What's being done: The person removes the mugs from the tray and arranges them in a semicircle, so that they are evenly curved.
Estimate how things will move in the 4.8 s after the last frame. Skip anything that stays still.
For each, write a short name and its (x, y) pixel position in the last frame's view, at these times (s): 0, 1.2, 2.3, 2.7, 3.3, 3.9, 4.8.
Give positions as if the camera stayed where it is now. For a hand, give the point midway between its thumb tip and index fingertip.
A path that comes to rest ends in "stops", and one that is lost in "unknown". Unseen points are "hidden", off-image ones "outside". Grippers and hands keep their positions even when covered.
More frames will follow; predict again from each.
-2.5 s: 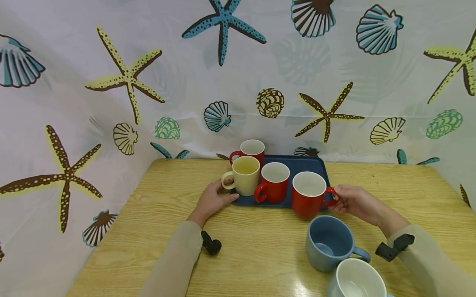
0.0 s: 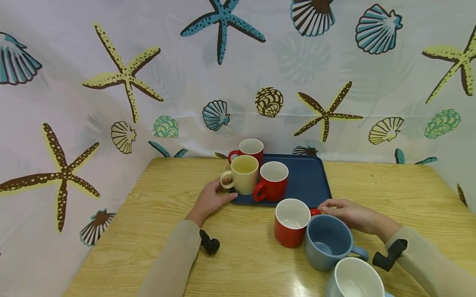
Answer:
left hand: (223, 182) (223, 183) (223, 182) (224, 182) (218, 176) (216, 171) (218, 170)
right hand: (300, 204) (315, 189) (305, 195) stops

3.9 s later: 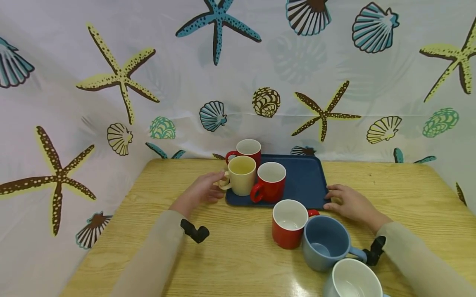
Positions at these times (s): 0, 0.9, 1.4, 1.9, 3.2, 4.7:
pale yellow mug: (242, 176) (242, 175) (242, 177) (232, 177) (230, 197) (251, 216)
left hand: (214, 172) (216, 171) (215, 171) (205, 174) (202, 194) (216, 209)

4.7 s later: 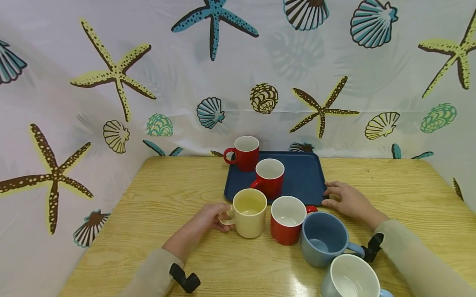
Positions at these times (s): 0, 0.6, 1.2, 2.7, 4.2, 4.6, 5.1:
left hand: (215, 206) (221, 210) (220, 204) (237, 179) (245, 181) (243, 180) (239, 177)

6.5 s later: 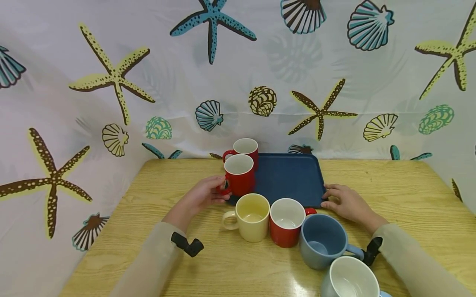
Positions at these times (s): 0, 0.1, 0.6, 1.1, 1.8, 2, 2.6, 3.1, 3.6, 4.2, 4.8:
red mug with white interior: (239, 175) (238, 176) (229, 179) (219, 184) (208, 194) (203, 198) (195, 208) (194, 219) (201, 234) (217, 241) (223, 240)
left hand: (214, 179) (212, 179) (202, 184) (193, 189) (181, 200) (176, 204) (168, 216) (165, 225) (169, 238) (181, 242) (187, 241)

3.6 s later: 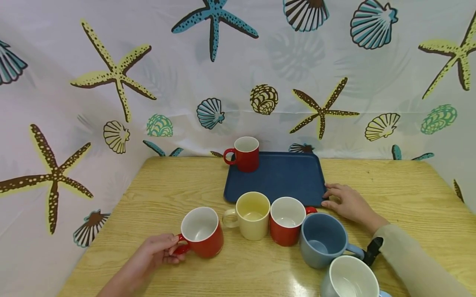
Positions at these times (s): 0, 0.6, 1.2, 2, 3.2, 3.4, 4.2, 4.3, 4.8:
red mug with white interior: (202, 232) (217, 239) (223, 238) stops
left hand: (169, 235) (181, 240) (187, 238) (191, 239) (196, 221) (197, 216) (203, 200) (204, 198) (208, 189)

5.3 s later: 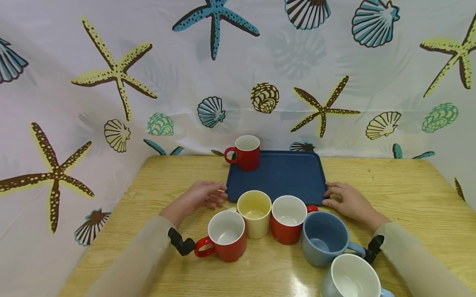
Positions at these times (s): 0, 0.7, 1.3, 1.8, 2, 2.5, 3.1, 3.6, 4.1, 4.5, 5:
red mug with white interior: (247, 153) (247, 153) (247, 153) (247, 153) (247, 153) (247, 153) (247, 153) (243, 155) (243, 158) (240, 159) (236, 161)
left hand: (214, 181) (217, 166) (218, 159) (218, 151) (220, 149) (221, 150) (222, 150) (219, 153) (217, 155) (214, 157) (209, 159)

